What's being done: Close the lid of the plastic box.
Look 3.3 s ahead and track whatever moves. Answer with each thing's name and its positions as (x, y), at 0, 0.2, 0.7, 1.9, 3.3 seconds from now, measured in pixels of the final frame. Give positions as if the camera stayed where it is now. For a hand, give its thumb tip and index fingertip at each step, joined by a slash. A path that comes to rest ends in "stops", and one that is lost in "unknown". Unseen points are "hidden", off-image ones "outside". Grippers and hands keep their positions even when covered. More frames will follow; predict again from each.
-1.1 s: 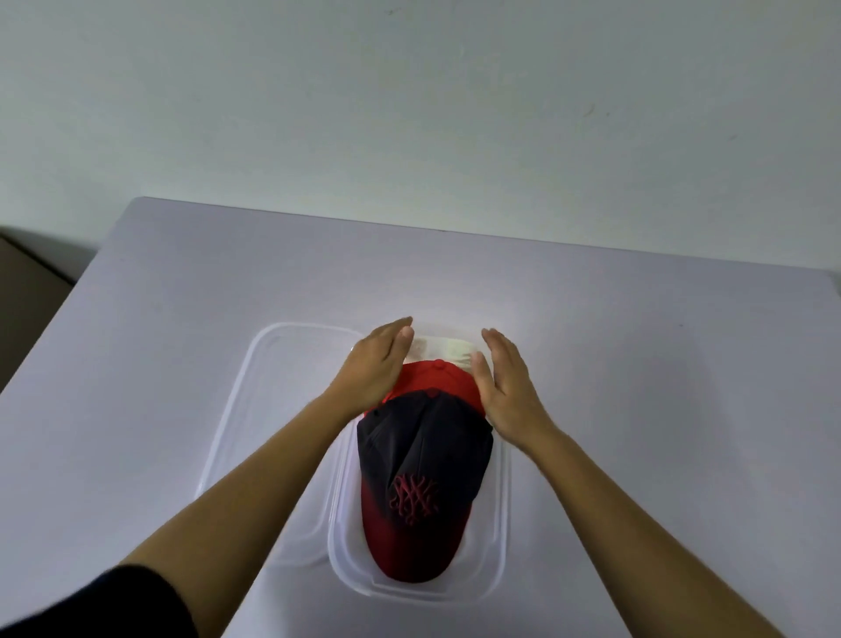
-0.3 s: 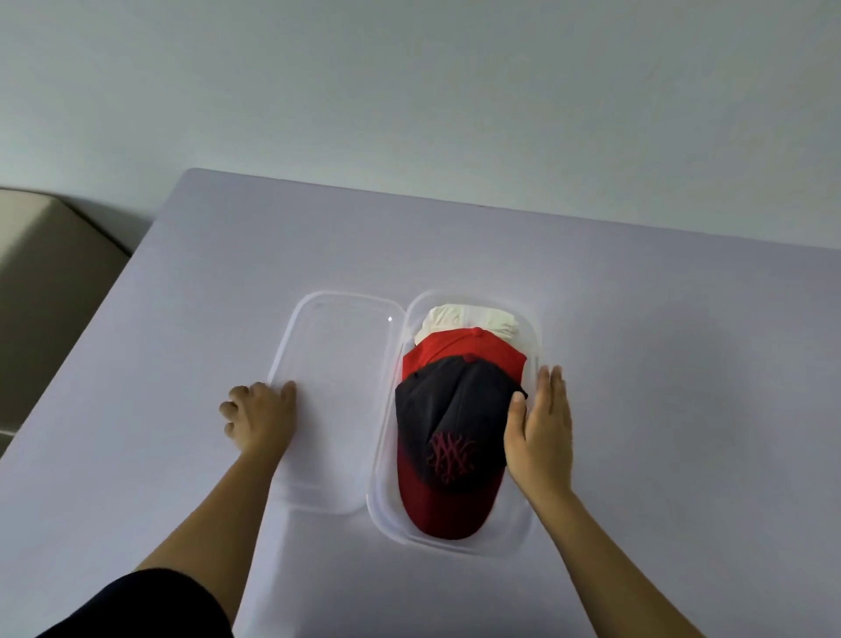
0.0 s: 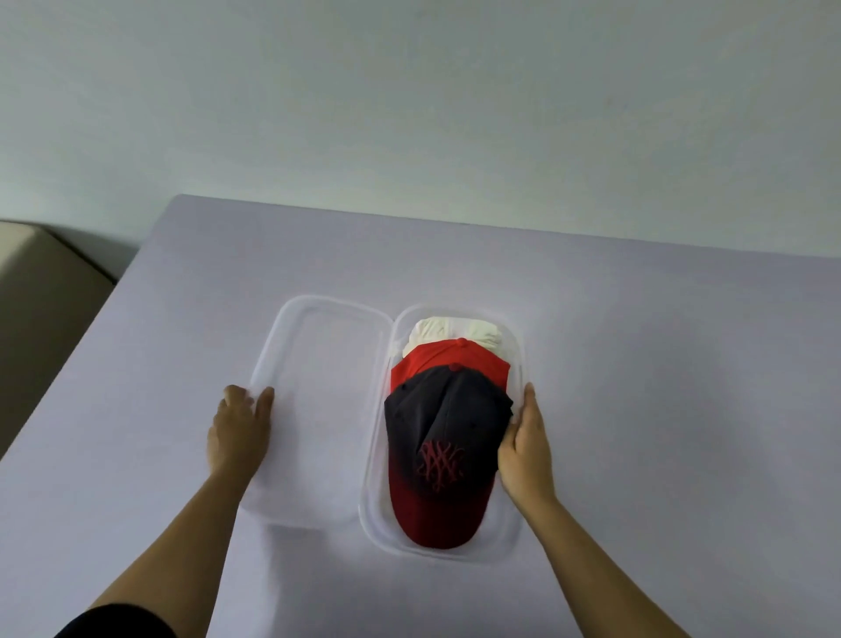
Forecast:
clear plastic lid: (319, 410) (272, 368) (452, 416) (453, 430) (544, 247)
clear plastic box of caps: (445, 431) (445, 431) (445, 431) (452, 437) (541, 265)
left hand: (263, 390)/(241, 398) (210, 355)/(191, 356) (378, 389)/(366, 390) (402, 395)/(387, 362) (459, 244)/(414, 256)
right hand: (508, 413)/(528, 384) (514, 405)/(528, 382) (558, 387)/(530, 376) (512, 405)/(537, 382) (591, 280)/(596, 308)

